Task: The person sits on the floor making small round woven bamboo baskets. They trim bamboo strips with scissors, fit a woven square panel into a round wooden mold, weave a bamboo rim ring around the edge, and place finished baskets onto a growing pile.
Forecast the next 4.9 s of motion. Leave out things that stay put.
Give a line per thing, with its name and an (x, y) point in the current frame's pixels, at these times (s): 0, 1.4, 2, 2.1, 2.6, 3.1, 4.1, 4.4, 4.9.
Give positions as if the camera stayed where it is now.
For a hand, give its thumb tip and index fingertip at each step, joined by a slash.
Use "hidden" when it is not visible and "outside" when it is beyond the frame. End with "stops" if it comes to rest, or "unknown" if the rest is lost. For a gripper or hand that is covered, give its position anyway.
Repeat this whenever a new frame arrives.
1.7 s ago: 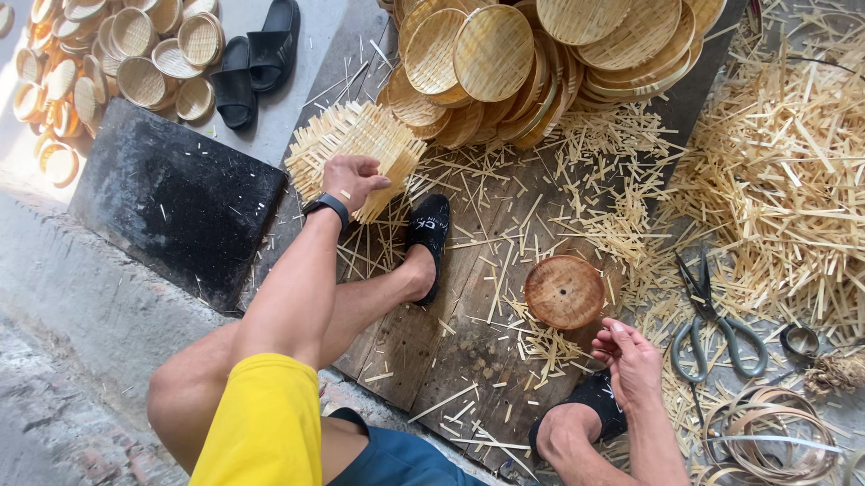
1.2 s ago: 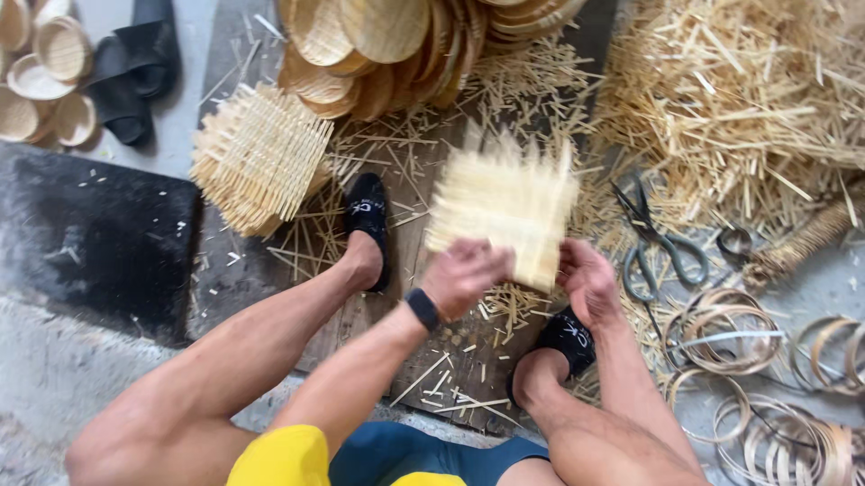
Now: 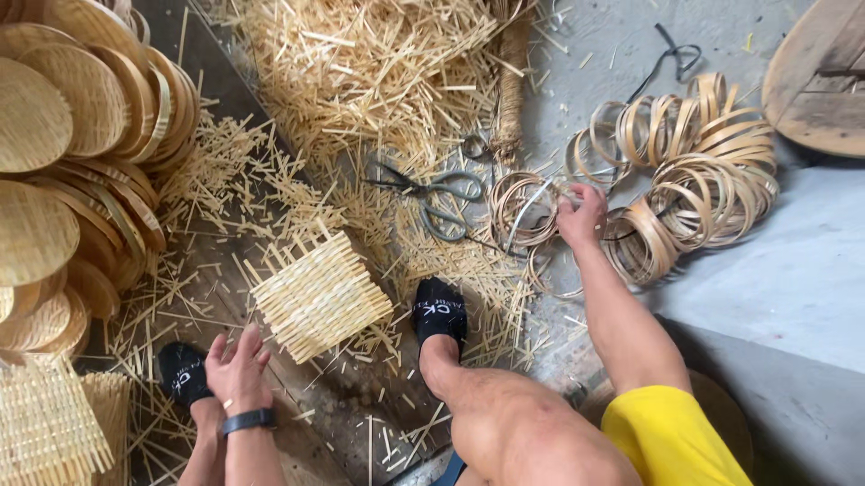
woven bamboo panel: (319, 297) (319, 297) (319, 297) (319, 297) (319, 297) (319, 297) (346, 263) stops
bamboo rim ring: (570, 200) (387, 311) (308, 271) (314, 277) (320, 288) (322, 263) (352, 262) (354, 254) (356, 255)
left hand: (253, 333)/(224, 336) (247, 247)/(300, 295) (221, 256)/(233, 273) (242, 254)/(248, 267) (262, 249)/(272, 273) (256, 253)/(276, 256) (318, 274)/(312, 270) (322, 268)/(314, 266) (322, 264)/(317, 262)
right hand: (562, 190)/(572, 177) (318, 277)/(321, 276) (308, 199)/(310, 236) (313, 207)/(323, 238) (313, 215)/(340, 243) (349, 231)/(346, 226) (381, 237)/(380, 234) (378, 229)/(382, 226) (374, 232)/(375, 225)

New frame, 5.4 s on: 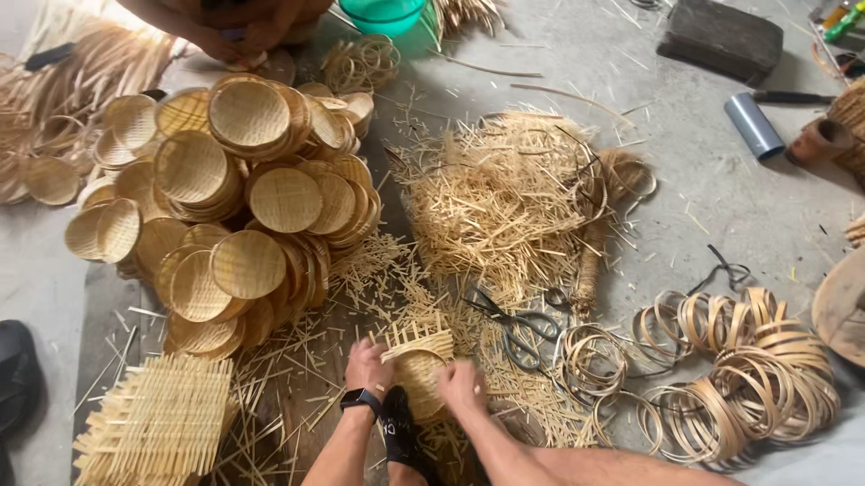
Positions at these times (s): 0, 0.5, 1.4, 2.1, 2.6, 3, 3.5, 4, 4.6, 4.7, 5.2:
woven bamboo panel: (419, 371) (429, 378) (429, 373) (420, 360) (411, 358) (414, 351) (434, 362) (426, 361) (424, 363) (427, 368) (417, 372)
round wooden mold: hidden hidden hidden (405, 352) (399, 373) (408, 362) (433, 374) (424, 373) (421, 369) (424, 372) (414, 381)
large metal scissors: (514, 325) (514, 325) (514, 325) (514, 325) (502, 323) (516, 344) (478, 356) (484, 352) (475, 349) (469, 350) (475, 355)
left hand: (391, 359)/(384, 349) (418, 351)/(419, 348) (425, 338)/(423, 336) (411, 388)/(416, 384) (421, 384)/(413, 360) (427, 377)/(432, 351) (449, 389)/(426, 361) (434, 399)/(424, 364) (429, 390)/(409, 355) (426, 393)/(412, 356) (417, 407)/(408, 357)
right hand: (440, 374)/(444, 388) (425, 417)/(426, 428) (442, 343)/(452, 356) (534, 315)/(543, 307) (506, 358)/(523, 326) (519, 373)/(528, 360) (502, 380)/(515, 360) (504, 356)/(512, 353) (490, 363)/(504, 347) (493, 364)/(504, 348) (497, 357)/(505, 353)

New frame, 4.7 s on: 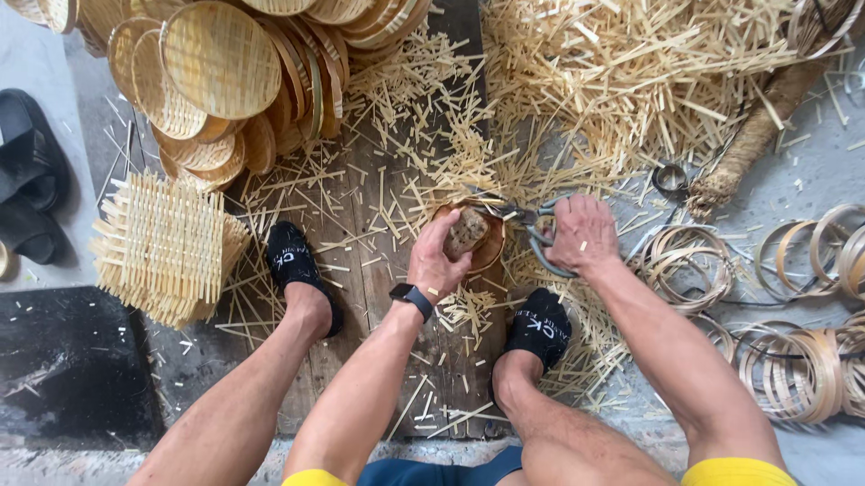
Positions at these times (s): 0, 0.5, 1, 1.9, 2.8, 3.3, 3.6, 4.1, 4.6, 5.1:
woven bamboo panel: (470, 235) (460, 235) (453, 237) (460, 239) (467, 258) (474, 267) (467, 264) (463, 260) (449, 265) (460, 254)
round wooden mold: (466, 232) (453, 240) (451, 242) (457, 243) (473, 251) (482, 256) (477, 243) (471, 238) (469, 248) (487, 235)
large metal scissors: (528, 220) (533, 225) (532, 224) (532, 226) (588, 194) stops
left hand: (465, 255)/(456, 212) (452, 267)/(450, 212) (466, 266)/(451, 215) (438, 266)/(467, 228) (463, 214)/(456, 200) (473, 221)/(467, 217) (445, 241)/(452, 248) (438, 250)/(449, 251) (433, 255)/(444, 234) (466, 213)/(478, 204)
right hand: (551, 235)/(572, 219) (559, 227)/(571, 224) (558, 239)/(570, 236) (558, 242)/(572, 229) (512, 239)/(518, 228) (503, 238)/(505, 242) (505, 246)/(502, 253) (494, 252)/(491, 257) (503, 237)/(496, 250) (487, 234)/(498, 232)

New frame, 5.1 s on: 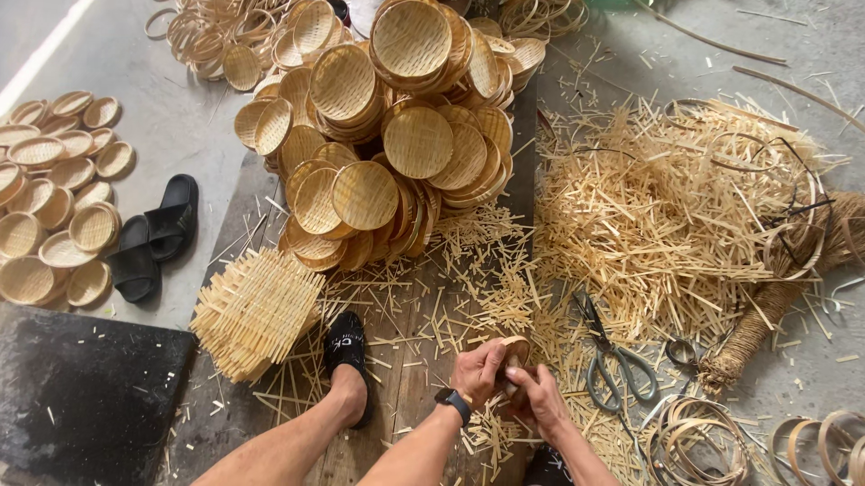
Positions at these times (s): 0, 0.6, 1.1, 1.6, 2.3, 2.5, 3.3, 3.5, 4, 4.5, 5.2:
woven bamboo panel: (506, 367) (378, 157) (295, 126) stops
woven bamboo panel: (257, 308) (257, 308) (257, 308) (253, 304) (480, 365) (478, 367) (480, 364) (481, 364) (474, 387) stops
round wooden mold: (511, 374) (563, 380) (507, 368) (489, 357) hidden hidden hidden hidden hidden hidden hidden
bamboo rim ring: hidden hidden hidden hidden hidden hidden hidden hidden (784, 442) (610, 353) (503, 305)
tied bundle of bamboo rings: (699, 443) (699, 443) (699, 443) (699, 443) (699, 443) (699, 443) (699, 448) (710, 472) outside stops
left hand: (500, 346)/(509, 341) (349, 200)/(378, 195) (482, 356)/(481, 350) (308, 313)/(300, 297) (481, 410)/(496, 388) (445, 363)/(414, 334) (455, 357)/(442, 347) (455, 352)/(425, 327) (444, 304)/(413, 283) (535, 296)/(556, 297) (481, 302)/(491, 303)
right hand: (513, 370)/(522, 373) (587, 375)/(556, 371) (536, 358)/(518, 360) (528, 373)/(522, 378) (518, 366)/(521, 362) (511, 372)/(516, 369) (622, 419)/(673, 414) (653, 474)/(703, 458) (739, 436)/(743, 425) (695, 365)/(673, 374) (488, 353)/(497, 318)

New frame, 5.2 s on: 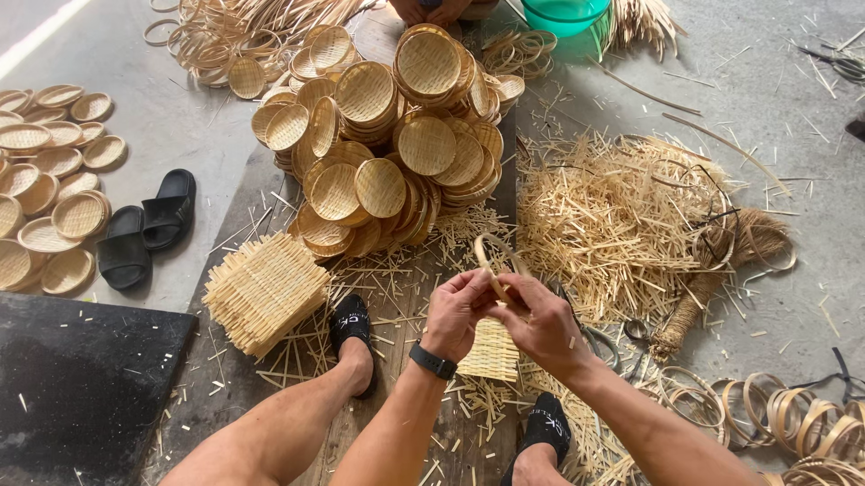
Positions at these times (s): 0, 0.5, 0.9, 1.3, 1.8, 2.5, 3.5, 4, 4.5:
bamboo rim ring: (501, 273) (504, 343) (519, 359) (492, 282) (500, 330) (476, 335) (464, 354) (470, 349) (472, 354)
left hand: (480, 275)/(488, 277) (480, 255)/(492, 292) (473, 261)/(479, 310) (440, 245)/(462, 257) (483, 275)/(471, 296) (444, 299)/(441, 301) (433, 333)/(433, 330) (441, 336)/(437, 332) (442, 341)/(439, 335)
right hand: (492, 307)/(499, 279) (498, 295)/(495, 282) (503, 302)/(499, 295) (554, 261)/(529, 276) (522, 281)/(544, 310) (514, 322)/(512, 320) (492, 346)/(493, 343) (494, 343)/(498, 340) (497, 348)/(503, 343)

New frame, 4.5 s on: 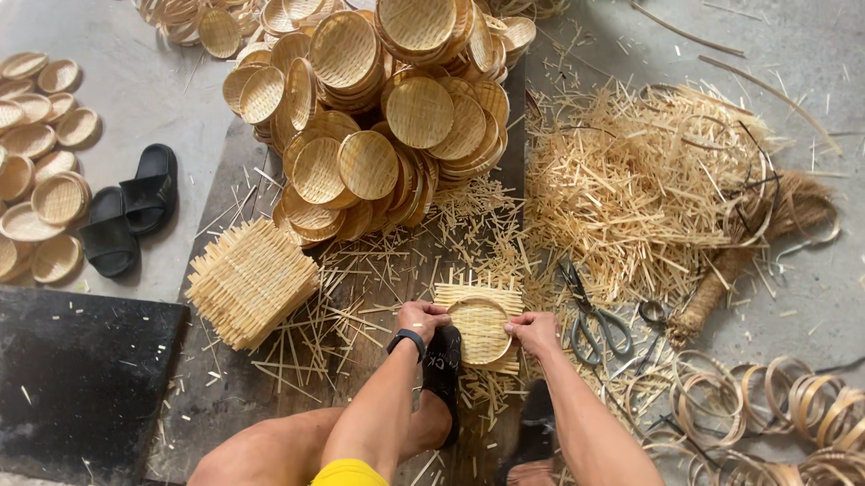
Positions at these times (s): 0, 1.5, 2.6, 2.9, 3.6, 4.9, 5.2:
woven bamboo panel: (478, 325) (482, 339) (480, 325) (485, 307) (495, 322) (491, 320) (485, 318)
round wooden mold: hidden hidden (465, 328) (470, 315) (483, 334) (476, 328) (474, 330)
large metal scissors: (589, 316) (589, 316) (578, 321) (574, 331) (533, 342) (532, 336) (531, 334)
left hand: (446, 318)/(443, 311) (493, 304)/(480, 316) (477, 350)/(464, 303) (464, 331)/(476, 297) (498, 353)/(488, 313) (496, 347)/(464, 307) (488, 349)/(471, 308)
right hand: (503, 325)/(509, 319) (503, 323)/(508, 336) (561, 366)/(593, 345) (567, 363)/(587, 345) (540, 366)/(566, 355) (554, 347)/(564, 345) (552, 347)/(560, 342)

